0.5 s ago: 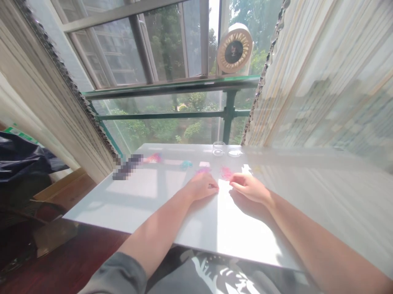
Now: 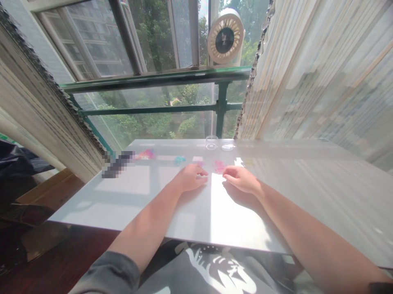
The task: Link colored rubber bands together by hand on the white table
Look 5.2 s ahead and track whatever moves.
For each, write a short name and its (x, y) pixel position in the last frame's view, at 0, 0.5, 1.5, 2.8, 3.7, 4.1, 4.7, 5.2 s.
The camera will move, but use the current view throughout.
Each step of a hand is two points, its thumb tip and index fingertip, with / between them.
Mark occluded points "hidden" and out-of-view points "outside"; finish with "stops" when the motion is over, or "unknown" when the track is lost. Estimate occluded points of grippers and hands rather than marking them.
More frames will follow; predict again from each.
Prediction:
small pink rubber band: (223, 176) (222, 177) (218, 178) (233, 163) hidden hidden hidden hidden
left hand: (207, 180)/(208, 178) (211, 182)/(211, 185) (214, 179)/(215, 182) (204, 169)/(207, 170) (140, 156)/(145, 157) (140, 167)/(144, 162) (150, 165)/(148, 164) (149, 164)/(151, 166)
right hand: (226, 177)/(224, 180) (226, 178)/(224, 182) (221, 179)/(221, 184) (238, 165)/(232, 166) (232, 190)/(238, 185) (229, 189)/(236, 184) stops

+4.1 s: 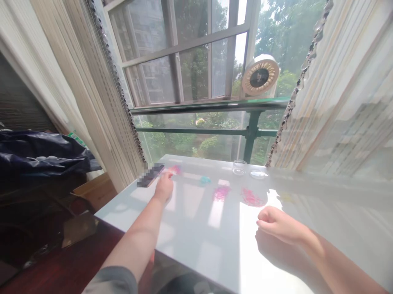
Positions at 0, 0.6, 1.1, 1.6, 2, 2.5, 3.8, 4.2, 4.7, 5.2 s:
small linked rubber bands: hidden hidden (178, 179) (177, 177) (179, 175) (253, 204) (251, 212) stops
left hand: (169, 181)/(172, 176) (177, 180)/(176, 178) (177, 179)/(178, 181) (175, 178)/(178, 178) (179, 176)/(180, 175) (248, 204)/(251, 204) (248, 216)/(251, 215) (246, 213)/(251, 215) stops
right hand: (262, 226)/(273, 222) (261, 225)/(273, 222) (260, 225)/(273, 222) (261, 223)/(274, 222) (260, 222)/(274, 221) (252, 213)/(256, 219) (251, 212)/(256, 218) (252, 211)/(258, 218) (252, 215)/(252, 216) (253, 215)/(256, 216)

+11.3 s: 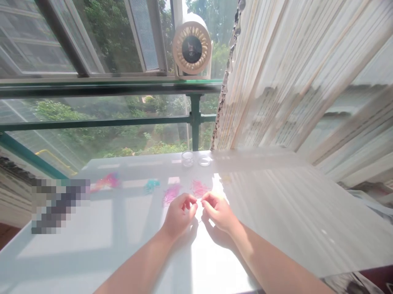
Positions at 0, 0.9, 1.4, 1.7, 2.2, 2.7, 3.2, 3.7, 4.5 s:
pink and yellow rubber bands: hidden hidden hidden hidden (111, 199) (156, 177) (192, 195) (193, 197) (193, 199)
left hand: (194, 205)/(195, 204) (143, 191)/(141, 188) (85, 210)/(87, 206) (103, 206)/(103, 200) (110, 201)/(111, 203) (155, 179)/(157, 179) (190, 197)/(191, 199) (190, 197)/(190, 199) (189, 202)/(190, 201)
right hand: (204, 202)/(203, 205) (237, 177)/(233, 178) (234, 182)/(233, 183) (219, 197)/(218, 198) (215, 201)/(216, 205) (195, 208)/(193, 203) (195, 198)/(195, 195) (195, 199)/(196, 201) (197, 199)/(196, 200)

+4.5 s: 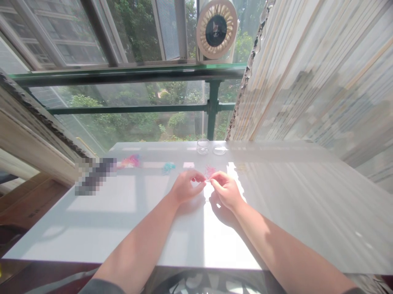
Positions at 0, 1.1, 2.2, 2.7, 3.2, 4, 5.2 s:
right hand: (212, 181)/(211, 182) (210, 181)/(210, 184) (208, 182)/(207, 186) (212, 180)/(211, 183) (245, 165)/(241, 166) (250, 166)/(244, 166) (238, 163)/(240, 161)

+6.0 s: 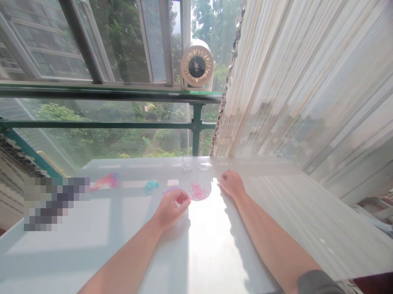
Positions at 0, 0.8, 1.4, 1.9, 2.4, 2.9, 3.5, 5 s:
pink and yellow rubber bands: (190, 200) (189, 199) (186, 194) (173, 190) hidden hidden hidden hidden
small colored rubber band: hidden hidden hidden hidden hidden hidden (108, 190) (193, 212)
left hand: (188, 201)/(188, 204) (186, 199)/(187, 203) (184, 195)/(185, 198) (171, 191)/(174, 192) (122, 197)/(115, 193) (123, 196)/(114, 191) (108, 193)/(108, 191) (191, 215)/(193, 214)
right hand: (224, 178)/(222, 181) (220, 187)/(229, 192) (192, 215)/(199, 222) (192, 220)/(207, 218) (193, 220)/(206, 219) (192, 219)/(206, 219) (192, 218)/(206, 219) (189, 216)/(189, 219)

